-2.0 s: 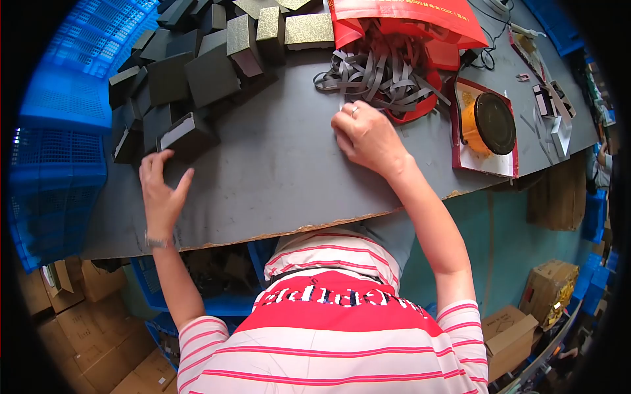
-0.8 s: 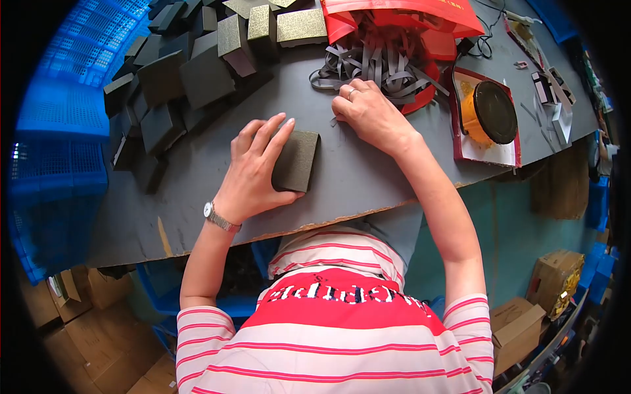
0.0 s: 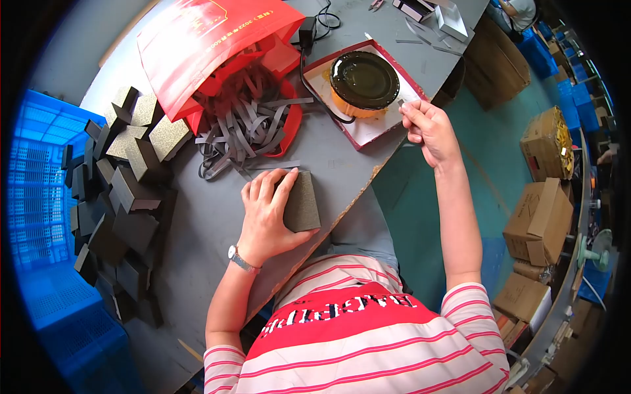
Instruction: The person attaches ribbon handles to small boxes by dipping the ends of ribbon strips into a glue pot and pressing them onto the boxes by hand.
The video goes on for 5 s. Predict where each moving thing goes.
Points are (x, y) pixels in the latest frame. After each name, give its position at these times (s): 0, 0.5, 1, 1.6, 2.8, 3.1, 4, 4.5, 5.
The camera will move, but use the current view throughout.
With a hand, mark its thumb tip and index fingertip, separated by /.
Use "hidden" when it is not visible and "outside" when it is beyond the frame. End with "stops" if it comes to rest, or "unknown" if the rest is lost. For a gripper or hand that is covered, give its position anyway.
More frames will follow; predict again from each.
gray ribbon strip: (402, 105) (396, 102) (394, 99) (377, 140) (317, 220) (320, 220) (316, 214) (328, 208) (327, 207)
right hand: (403, 103)/(401, 111) (395, 98)/(398, 107) (394, 97)/(400, 106) (376, 140)/(377, 145) (319, 212)/(326, 211) (326, 212)/(328, 210) (315, 209)/(321, 212) (314, 211)/(321, 209) (314, 207)/(321, 205)

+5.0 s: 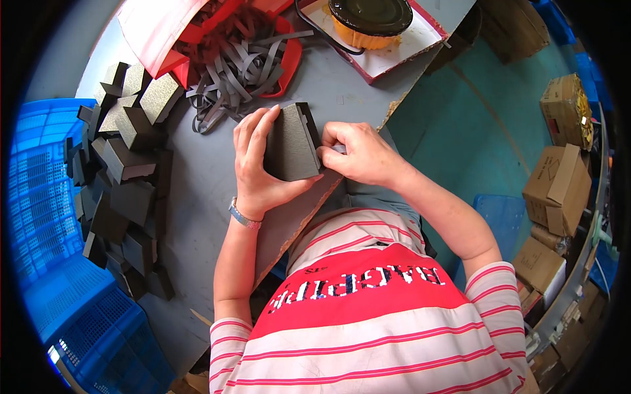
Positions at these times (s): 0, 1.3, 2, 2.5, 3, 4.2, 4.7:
small dark textured box: (293, 143) (350, 120) (349, 121) (318, 131) (319, 139) (201, 191) (218, 202)
gray ribbon strip: (337, 149) (418, 100) (411, 97) (389, 133) (372, 149) (190, 146) (190, 189)
left hand: (311, 170)/(279, 109) (358, 155)/(342, 81) (360, 157)/(341, 81) (335, 164)/(307, 92) (333, 170)/(308, 100) (237, 196)/(167, 178) (227, 225)/(181, 201)
right hand: (321, 149)/(331, 147) (416, 27)/(421, 37) (410, 22)/(415, 34) (375, 80)/(381, 88) (336, 111)/(347, 118) (284, 121)/(264, 125) (267, 147)/(263, 146)

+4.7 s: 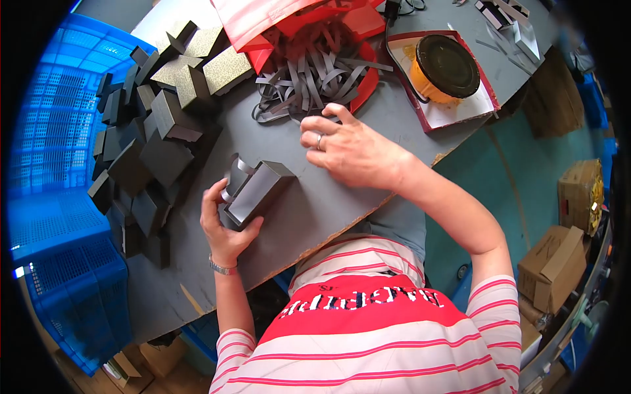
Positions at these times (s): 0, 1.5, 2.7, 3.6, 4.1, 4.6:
small dark textured box: (258, 193) (353, 170) (344, 163) (347, 155) (352, 159) (356, 154)
gray ribbon strip: (235, 171) (336, 161) (327, 158) (345, 168) (347, 177) (343, 169)
gray ribbon strip: hidden (481, 96) (479, 110) (385, 170) (381, 173) (420, 161)
left hand: (259, 218)/(222, 179) (350, 211)/(362, 122) (354, 197)/(349, 116) (355, 176)/(351, 114) (349, 174)/(357, 123) (360, 177)/(359, 114)
right hand: (325, 159)/(323, 157) (481, 92)/(479, 98) (478, 106)/(476, 115) (364, 170)/(371, 173) (367, 173)/(373, 172) (477, 150)/(473, 147)

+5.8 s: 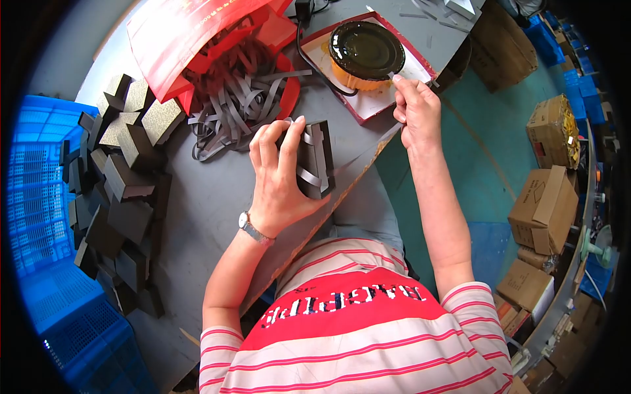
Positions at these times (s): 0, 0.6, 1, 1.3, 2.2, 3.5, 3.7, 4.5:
small dark textured box: (314, 160) (304, 170) (304, 174) (305, 177) (162, 288) (184, 321) stops
small dark textured box: (131, 266) (131, 266) (131, 266) (131, 266) (131, 266) (271, 190) (277, 187) (290, 188)
gray ribbon strip: (307, 176) (300, 189) (303, 191) (304, 193) (169, 304) (170, 290) stops
gray ribbon strip: (370, 150) (342, 190) (338, 189) (337, 191) hidden (175, 290) stops
gray ribbon strip: hidden hidden hidden hidden (239, 177) (424, 130) (429, 108) (425, 120)
left hand: (319, 183)/(303, 119) (315, 190)/(293, 131) (320, 192)/(299, 136) (318, 195)/(299, 140) (177, 287)/(142, 290) (273, 229)/(275, 186) (292, 220)/(281, 177) (297, 215)/(272, 156)
right hand: (395, 75)/(400, 89) (317, 145)/(324, 148) (315, 147)/(322, 148) (316, 147)/(321, 150) (261, 189)/(266, 184) (408, 89)/(405, 93) (413, 66)/(414, 74) (404, 84)/(407, 92)

